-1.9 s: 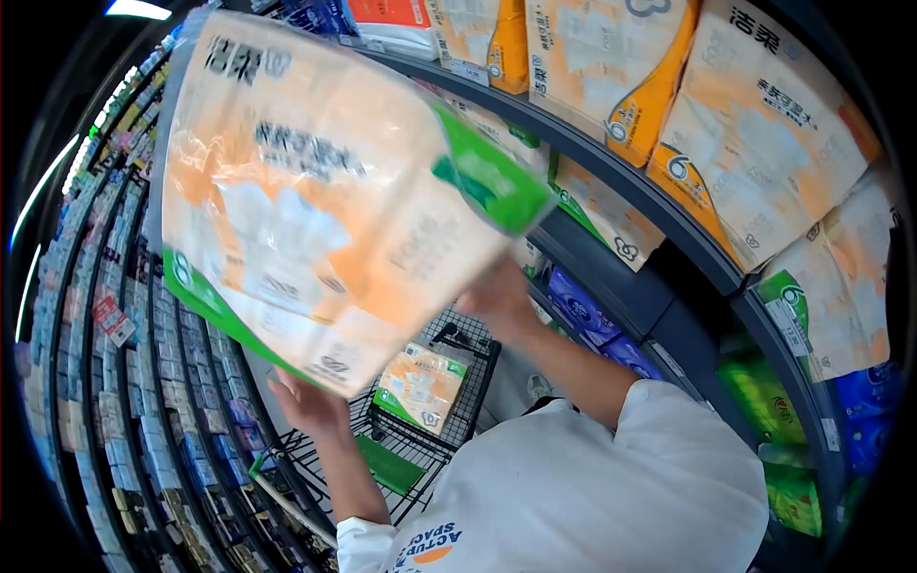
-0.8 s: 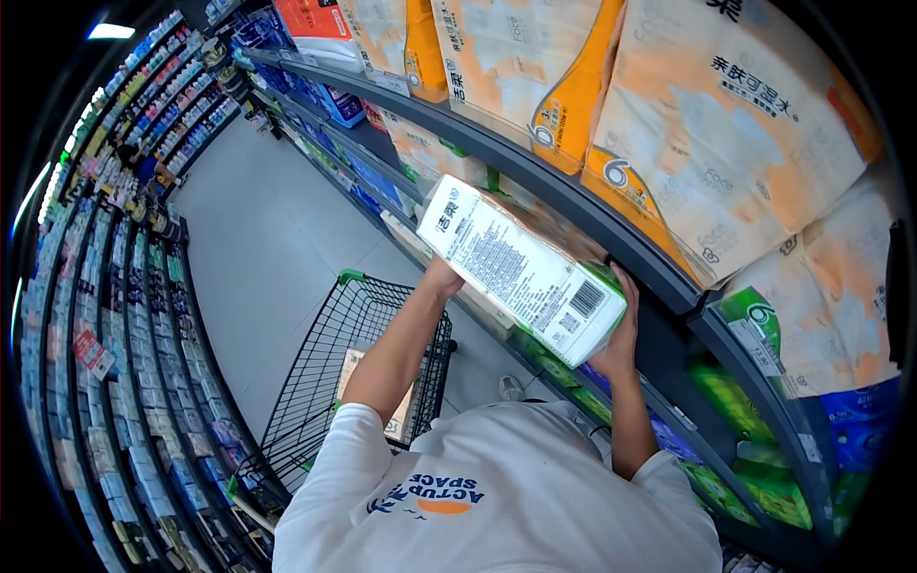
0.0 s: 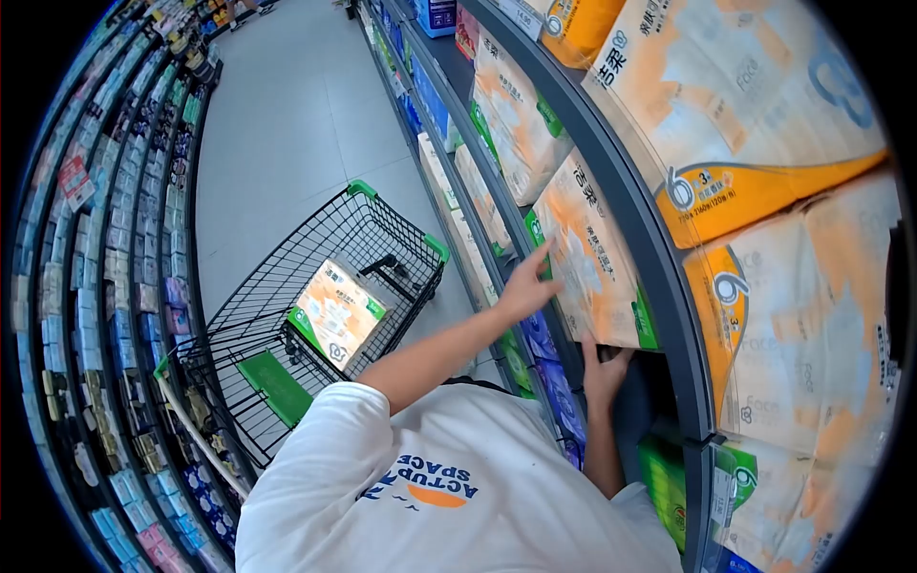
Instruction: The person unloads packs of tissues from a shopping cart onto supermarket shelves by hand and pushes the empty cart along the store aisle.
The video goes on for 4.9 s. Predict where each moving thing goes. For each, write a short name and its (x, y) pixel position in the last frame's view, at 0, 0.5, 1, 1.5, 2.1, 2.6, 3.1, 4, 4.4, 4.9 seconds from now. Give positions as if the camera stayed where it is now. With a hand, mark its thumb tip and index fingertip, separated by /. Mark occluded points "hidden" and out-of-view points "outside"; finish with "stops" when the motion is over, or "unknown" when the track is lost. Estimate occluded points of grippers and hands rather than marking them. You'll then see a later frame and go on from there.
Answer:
orange and green tissue pack: (337, 314) (337, 314) (337, 314) (337, 314) (337, 314) (337, 314) (340, 341) (347, 364) (345, 363) (336, 282)
black wire shopping cart with green trim: (315, 322) (315, 322) (315, 322) (292, 336) (276, 350) (268, 359) (293, 374) (321, 361) stops
left hand: (562, 281)/(551, 233) (549, 269)/(548, 223) (421, 291)/(421, 272) (306, 415)/(309, 415) (332, 430)/(333, 422) (327, 440)/(328, 431) (317, 400)/(319, 399) (318, 385)/(327, 389) (307, 395)/(321, 400) (328, 321)/(339, 300)
right hand: (586, 336)/(618, 321) (570, 319)/(598, 303) (579, 341)/(596, 327) (454, 362)/(463, 349) (471, 430)/(477, 434) (365, 398)/(372, 393) (361, 370)/(372, 347) (358, 374)/(370, 366) (344, 375)/(360, 352) (356, 453)/(340, 414)

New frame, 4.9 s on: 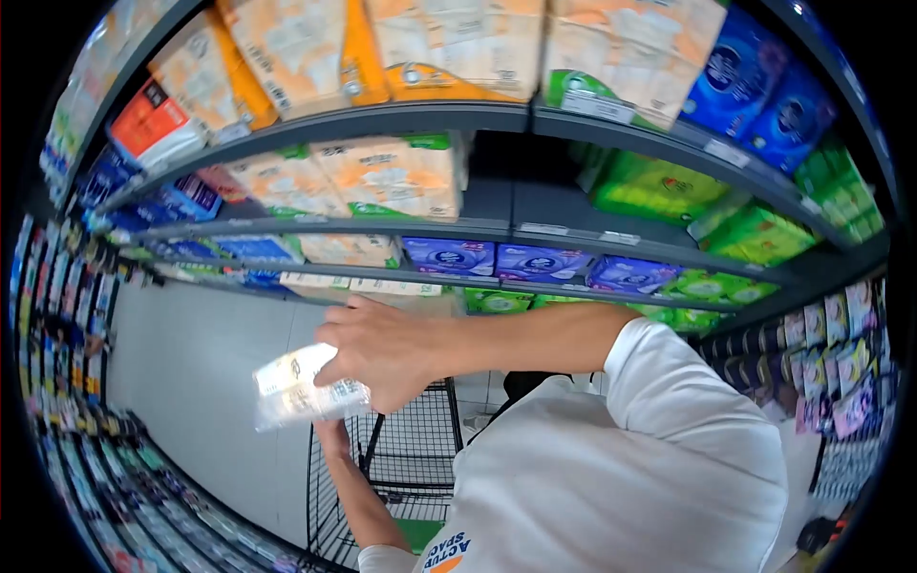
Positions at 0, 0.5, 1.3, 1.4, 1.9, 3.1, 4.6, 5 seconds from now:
orange and green tissue pack: (315, 387) (490, 259) (548, 191) (547, 187) (544, 177) hidden (532, 151) (532, 151)
left hand: (329, 402)/(324, 388) (413, 280)/(406, 263) (486, 200)/(474, 173) (488, 192)/(480, 175) (501, 172)/(495, 167) (487, 148)/(481, 141) (445, 370)/(441, 362) (462, 481)/(453, 482)
right hand: (376, 393)/(333, 377) (623, 263)/(563, 250) (634, 211)/(606, 187) (630, 198)/(602, 173) (585, 177)/(600, 161) unknown

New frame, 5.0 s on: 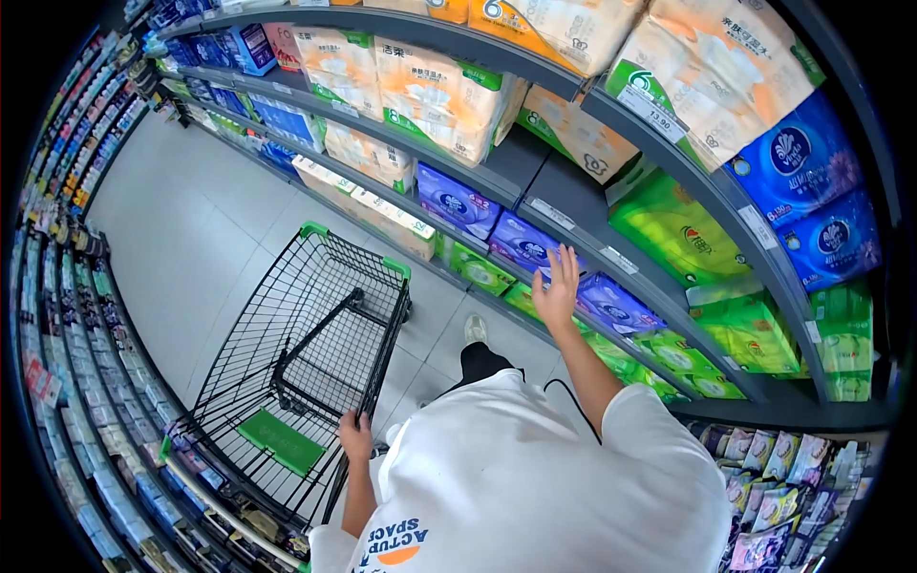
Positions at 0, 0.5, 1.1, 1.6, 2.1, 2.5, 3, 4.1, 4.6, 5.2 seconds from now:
black wire shopping cart with green trim: (304, 365) (296, 369) (311, 337) (326, 331) (322, 335) (327, 334) (324, 335) (316, 346) (292, 396) (286, 445)
left hand: (362, 412)/(355, 409) (365, 406)/(362, 407) (369, 398)/(365, 402) (377, 397)/(374, 402) (379, 393)/(377, 399) (378, 393)/(375, 400) (377, 392)/(374, 400) (377, 391)/(375, 399) (352, 425)/(350, 430) (354, 500)/(359, 504)
right hand: (543, 270)/(554, 248) (578, 160)/(592, 132) (589, 176)/(605, 167) (610, 149)/(619, 145) (626, 148)/(628, 145) (628, 152)/(631, 148) (625, 145)/(628, 140) (567, 174)/(581, 166) (416, 357)/(400, 317) (391, 369)/(406, 381)

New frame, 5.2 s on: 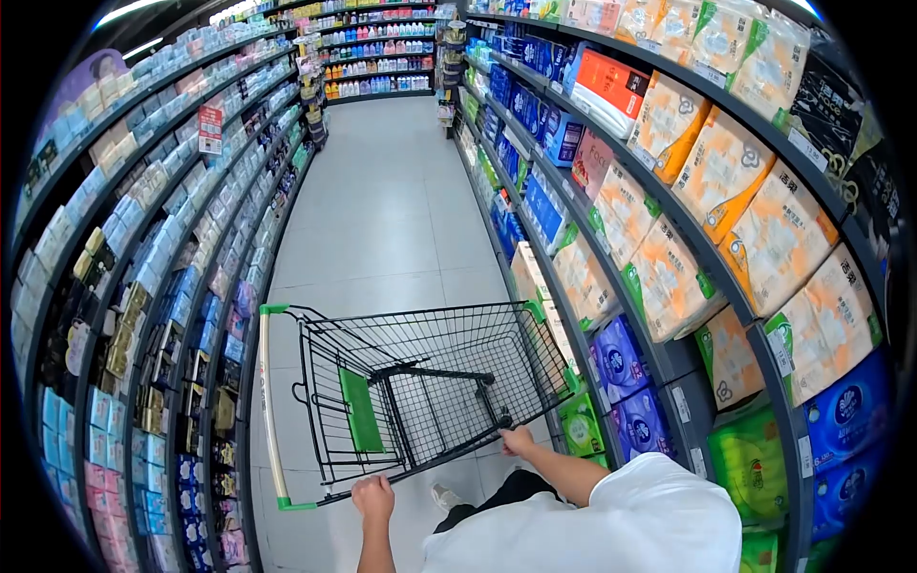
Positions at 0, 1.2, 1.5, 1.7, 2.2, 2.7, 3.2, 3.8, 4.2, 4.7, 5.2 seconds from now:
black wire shopping cart with green trim: (415, 390) (405, 525) (393, 560) outside outside outside outside outside outside outside outside
left hand: (382, 476)/(379, 484) outside outside outside outside outside outside outside outside outside outside
right hand: (502, 426)/(500, 443) (505, 530)/(500, 542) (504, 547)/(499, 560) (503, 556)/(498, 568) (490, 543)/(496, 539) outside/(385, 569) outside outside outside outside unknown

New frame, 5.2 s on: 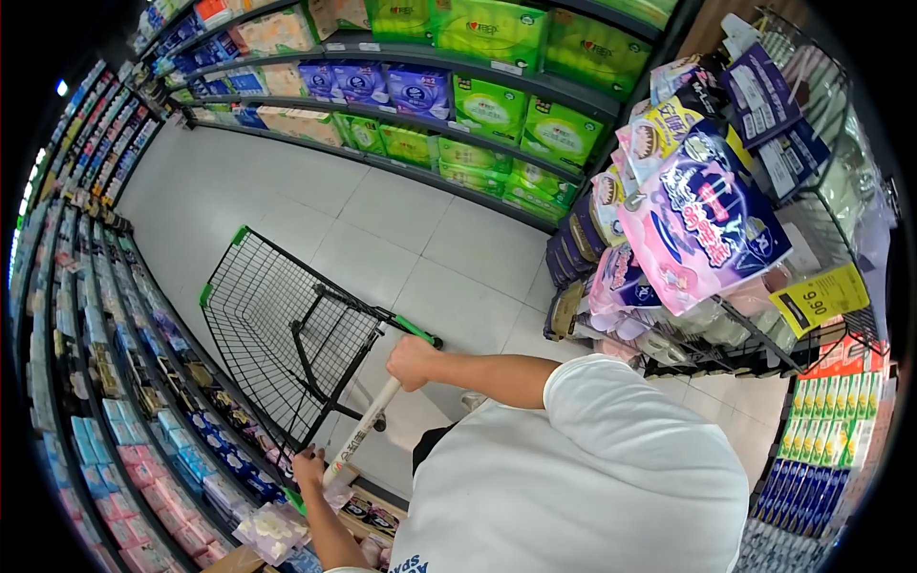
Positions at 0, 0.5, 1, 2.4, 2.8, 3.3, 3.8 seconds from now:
black wire shopping cart with green trim: (298, 344) (334, 384) (398, 428) (551, 466) (527, 496) (521, 532) (534, 553)
left hand: (321, 451)/(311, 446) (357, 482)/(345, 476) (422, 504)/(402, 497) (547, 546)/(532, 551) (540, 569)/(532, 569) outside/(531, 571) outside
right hand: (414, 378)/(412, 371) (461, 415)/(461, 411) (518, 425)/(517, 418) (634, 462)/(624, 453) (644, 469)/(634, 452) (641, 468)/(623, 457) (641, 478)/(629, 475)

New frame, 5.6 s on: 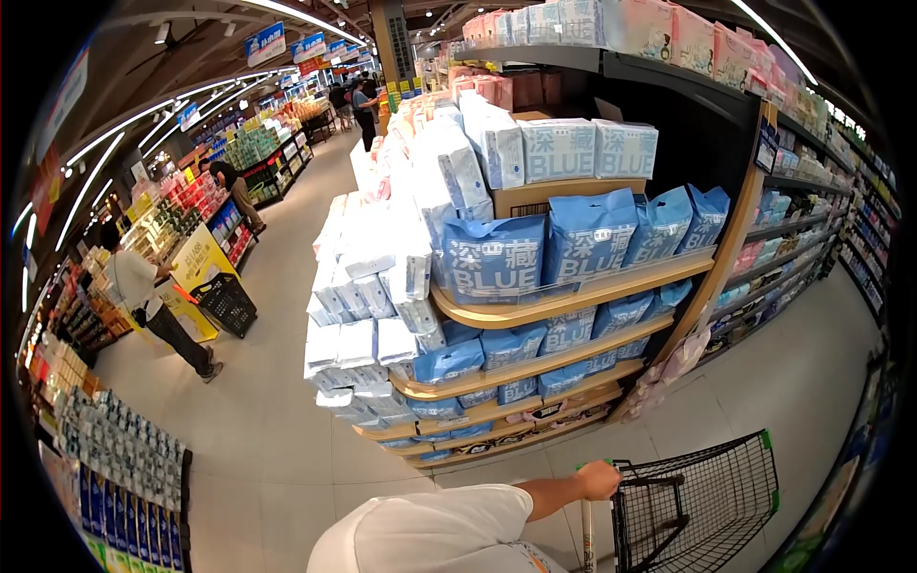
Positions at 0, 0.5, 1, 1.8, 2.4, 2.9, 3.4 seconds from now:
black wire shopping cart with green trim: hidden hidden (772, 461) (798, 405) (807, 371) (811, 365) (827, 355)

